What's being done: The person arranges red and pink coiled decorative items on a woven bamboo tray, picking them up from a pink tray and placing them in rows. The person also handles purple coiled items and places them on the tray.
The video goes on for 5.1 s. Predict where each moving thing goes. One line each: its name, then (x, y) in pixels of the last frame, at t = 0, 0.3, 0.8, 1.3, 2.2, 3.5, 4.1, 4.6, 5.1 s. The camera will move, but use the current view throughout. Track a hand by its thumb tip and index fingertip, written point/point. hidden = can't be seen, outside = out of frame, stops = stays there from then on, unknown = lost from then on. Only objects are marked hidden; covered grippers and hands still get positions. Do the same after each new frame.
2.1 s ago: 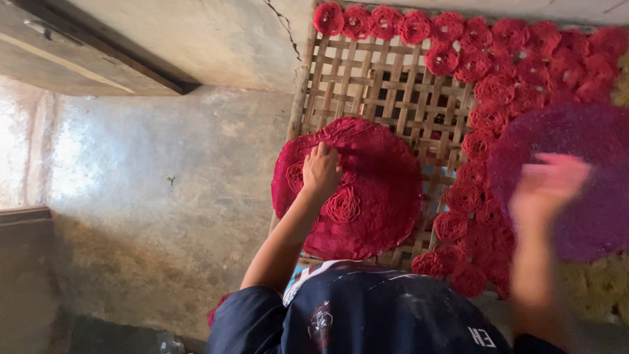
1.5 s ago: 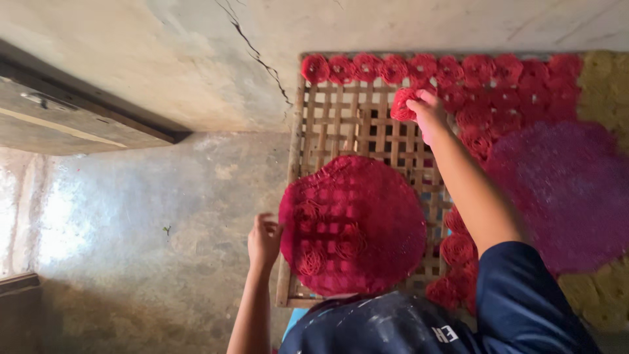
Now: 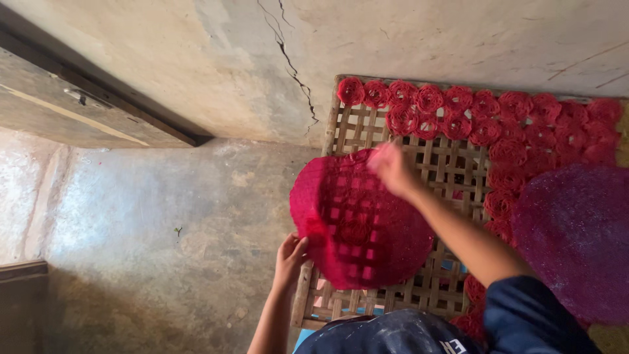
crimson round mesh sheet: (361, 218) (363, 217) (365, 214) (365, 217) (284, 203) outside outside outside hidden
red noodle coil: (316, 232) (316, 232) (365, 166) (383, 121) hidden hidden hidden hidden hidden
red noodle coil: (354, 232) (354, 232) (354, 232) (354, 232) (364, 113) hidden hidden hidden hidden
left hand: (306, 240)/(308, 240) (318, 231)/(318, 232) (302, 230)/(306, 231) (317, 241)/(318, 235) (256, 235)/(269, 224) (360, 295)/(385, 260) outside outside outside
right hand: (382, 168)/(376, 165) (352, 207)/(348, 203) (376, 163)/(371, 160) (396, 120)/(396, 104) (372, 112)/(370, 101) (371, 296)/(405, 287) outside outside unknown

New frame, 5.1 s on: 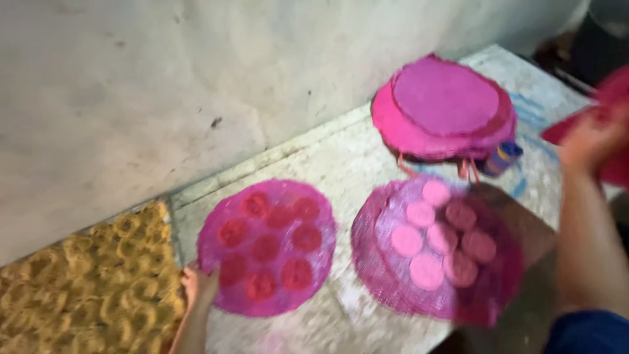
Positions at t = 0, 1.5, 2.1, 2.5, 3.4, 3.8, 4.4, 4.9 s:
pink-purple round mesh sheet: (265, 247) (186, 334) outside outside outside stops
left hand: (222, 264)/(195, 257) outside outside outside outside outside outside outside

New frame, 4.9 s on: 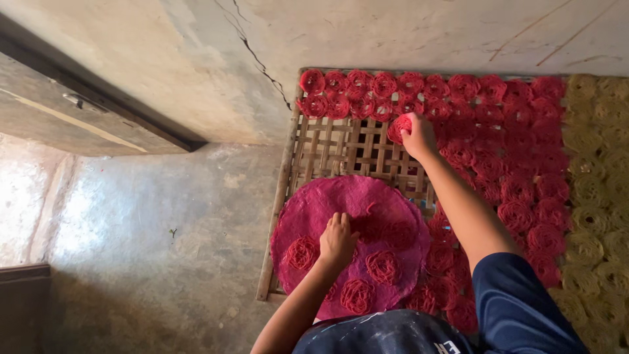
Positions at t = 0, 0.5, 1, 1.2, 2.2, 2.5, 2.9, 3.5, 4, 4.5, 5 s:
pink-purple round mesh sheet: (350, 246) (350, 246) (350, 246) (350, 246) (350, 246) (350, 246) (350, 246) (350, 246) (350, 246) (350, 246) (320, 254)
red noodle coil: (362, 227) (389, 203) (366, 131) (341, 121) stops
red noodle coil: (398, 234) (398, 234) (398, 234) (398, 234) (373, 140) (360, 125) (347, 142) stops
red noodle coil: (302, 253) (302, 253) (299, 253) (295, 243) (316, 227) (317, 221) (339, 162) (330, 134) stops
red noodle coil: (325, 243) (325, 243) (325, 243) (325, 243) (325, 243) (325, 243) (325, 243) (352, 244) (354, 161) (309, 123) (281, 163)
left hand: (357, 233)/(347, 219) (380, 221)/(371, 208) (301, 253)/(290, 240) (299, 249)/(290, 243) (319, 232)/(321, 225) (319, 225)/(320, 218) (349, 201)/(338, 184) (367, 254)/(362, 238) (343, 239)/(328, 219) (300, 244)/(290, 236) (281, 247)/(273, 241)
right hand: (400, 128)/(404, 114) (396, 201)/(390, 200) (381, 134)/(385, 121) (378, 181)/(378, 170) (381, 139)/(376, 136) (368, 126)/(371, 116) (348, 156)/(342, 157) (367, 145)/(370, 139) (372, 165)/(367, 164) (332, 125)/(332, 110) (335, 263)/(334, 255)

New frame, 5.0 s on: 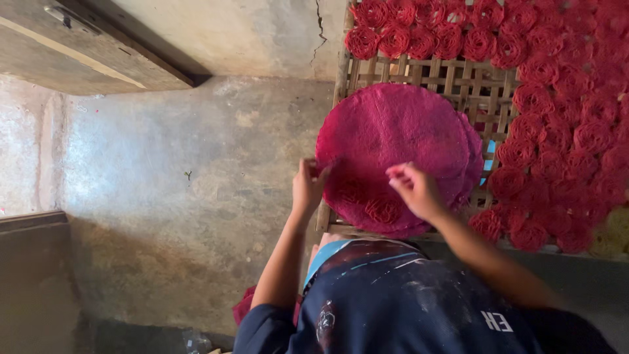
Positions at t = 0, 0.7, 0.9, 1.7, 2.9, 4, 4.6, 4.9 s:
pink-purple round mesh sheet: (395, 159) (371, 174) (374, 177) (374, 177) (374, 177) hidden (549, 248) (549, 248)
red noodle coil: (344, 192) (436, 153) (492, 92) (518, 104) stops
red noodle coil: (470, 148) (470, 148) (470, 148) (465, 200) (529, 139) stops
red noodle coil: (382, 208) (382, 208) (382, 208) (382, 208) (474, 157) (409, 193) stops
red noodle coil: hidden hidden hidden hidden hidden (370, 128) (462, 166) (470, 165)
left hand: (327, 168)/(317, 163) (294, 175)/(293, 168) (319, 185)/(310, 171) (395, 209)/(389, 184) (313, 170)/(291, 154) (394, 135)/(389, 118) (319, 157)/(304, 142) (295, 162)/(291, 157)
right hand: (390, 179)/(388, 171) (439, 149)/(438, 146) (484, 88)/(490, 78) (439, 179)/(430, 173) (447, 153)/(465, 131) unknown

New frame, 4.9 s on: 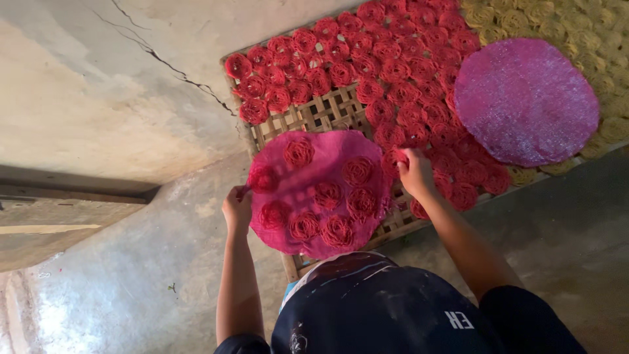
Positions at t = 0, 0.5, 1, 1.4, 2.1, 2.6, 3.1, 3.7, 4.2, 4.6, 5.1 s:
bright pink round mesh sheet: (319, 194) (308, 230) (249, 226) (243, 219) (237, 221) (242, 220) (290, 234) (286, 209) (255, 203) (234, 213) (236, 211)
red noodle coil: (398, 160) (368, 186) (328, 219) (328, 219) (328, 219) (328, 219) hidden hidden hidden hidden hidden
red noodle coil: (263, 178) (277, 203) (352, 230) (337, 236) (337, 236) (337, 236) hidden hidden hidden hidden hidden
red noodle coil: (274, 214) (274, 214) (274, 214) (274, 214) (274, 214) (313, 254) hidden hidden hidden hidden hidden
red noodle coil: (298, 151) (298, 151) (298, 151) (298, 151) (298, 151) (298, 151) (265, 172) (245, 185) (287, 170) (315, 151) (268, 128)
left hand: (248, 193)/(246, 190) (257, 205)/(259, 203) (187, 219)/(196, 213) (202, 229)/(211, 226) (175, 222)/(188, 217) (191, 189)/(193, 184) (252, 191)/(266, 178) (260, 163)/(274, 146) (209, 165)/(229, 158) (195, 238)/(201, 230) (207, 254)/(213, 247)
right hand: (397, 163)/(402, 150) (274, 205)/(280, 189) (352, 229)/(361, 220) (241, 245)/(248, 229) (299, 252)/(304, 243) (312, 258)/(319, 249) (299, 219)/(309, 201) (292, 150)/(296, 143) (341, 138)/(333, 125) (359, 137)/(361, 128) (322, 109)/(319, 98)

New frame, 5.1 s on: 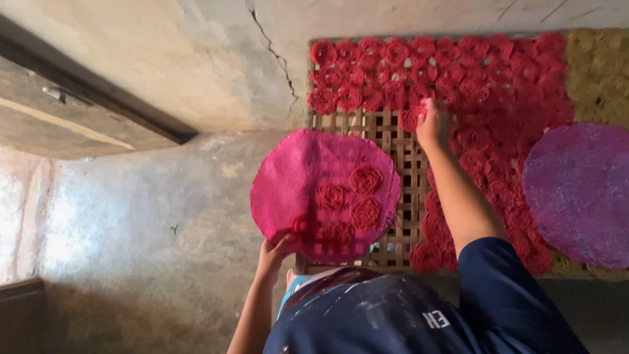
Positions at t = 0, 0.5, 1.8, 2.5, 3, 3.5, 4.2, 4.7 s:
bright pink round mesh sheet: (325, 196) (326, 194) (333, 194) (333, 194) (333, 194) (322, 201) (310, 217) (328, 219)
red noodle coil: (305, 228) (348, 198) (414, 141) (397, 141) stops
red noodle coil: (337, 235) hidden (353, 201) (388, 172) (394, 165) stops
red noodle coil: (365, 179) (365, 179) (365, 179) (356, 176) (356, 178) (392, 195) (397, 190) (397, 190)
red noodle coil: (365, 212) (365, 212) (365, 212) (365, 212) (365, 212) (365, 212) (329, 219) hidden
left hand: (287, 234)/(290, 229) (306, 224)/(310, 219) (352, 193)/(358, 189) (350, 186)/(350, 172) (356, 182)/(353, 176) (294, 212)/(276, 201) (297, 225)/(303, 212) (324, 228)/(327, 224)
right hand: (422, 112)/(424, 102) (354, 195)/(351, 192) (416, 139)/(414, 133) (391, 176)/(394, 170) (378, 183)/(377, 178) (394, 194)/(396, 181) (334, 215)/(327, 209) (339, 225)/(334, 218)

